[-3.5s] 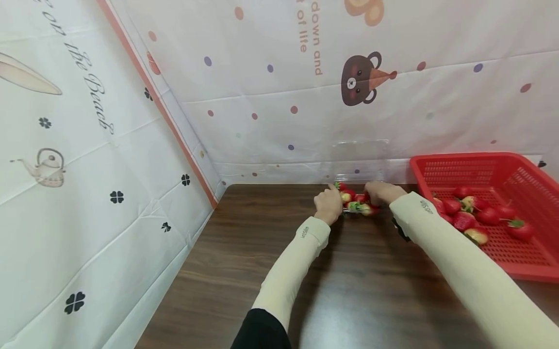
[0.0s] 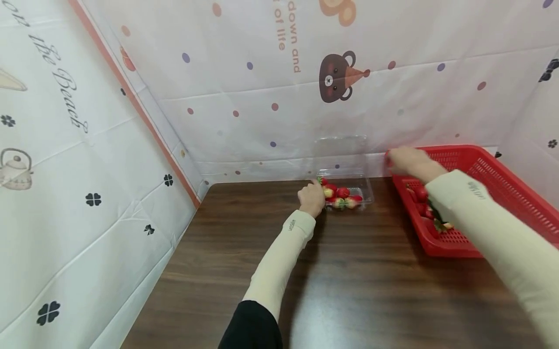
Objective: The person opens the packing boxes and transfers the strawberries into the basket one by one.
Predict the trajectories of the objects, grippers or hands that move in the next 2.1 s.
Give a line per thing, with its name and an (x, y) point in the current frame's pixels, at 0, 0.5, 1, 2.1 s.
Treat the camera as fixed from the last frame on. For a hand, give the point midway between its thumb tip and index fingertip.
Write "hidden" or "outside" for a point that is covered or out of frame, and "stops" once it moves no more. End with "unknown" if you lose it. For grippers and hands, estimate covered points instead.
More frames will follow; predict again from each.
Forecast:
red and yellow strawberry: (329, 192) (329, 192) (329, 192) (375, 158)
red strawberry: (343, 193) (343, 193) (344, 190) (360, 190)
right hand: (395, 171) (352, 203) (353, 196) (377, 165)

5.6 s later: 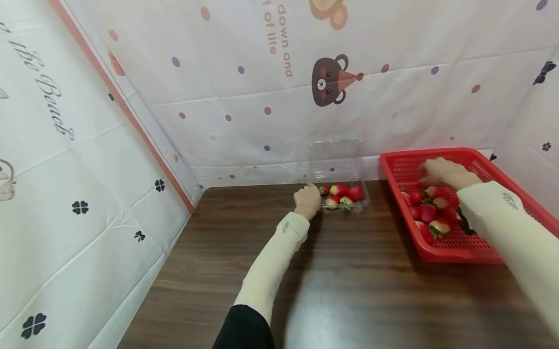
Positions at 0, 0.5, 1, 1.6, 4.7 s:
red strawberry: (355, 193) (355, 193) (352, 187) (349, 180) hidden
right hand: (425, 183) (353, 190) unknown

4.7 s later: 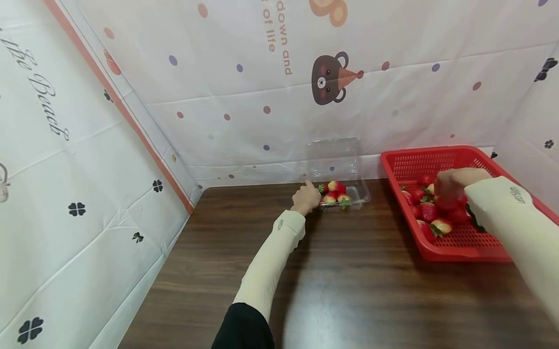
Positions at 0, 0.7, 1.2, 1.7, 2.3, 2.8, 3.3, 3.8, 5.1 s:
red and yellow strawberry: (336, 187) (336, 187) (339, 192) (352, 173) (399, 151) (430, 157) hidden hidden hidden

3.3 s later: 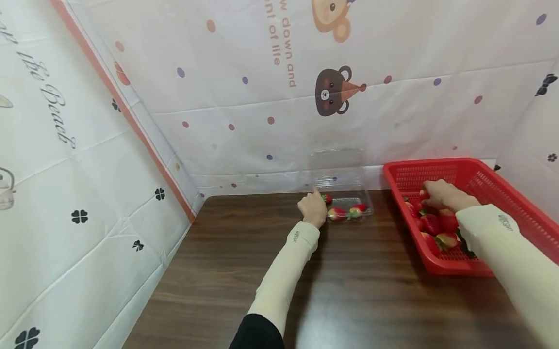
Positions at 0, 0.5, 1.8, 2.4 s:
red strawberry with green leaves: (327, 199) (327, 199) (327, 200) (339, 199)

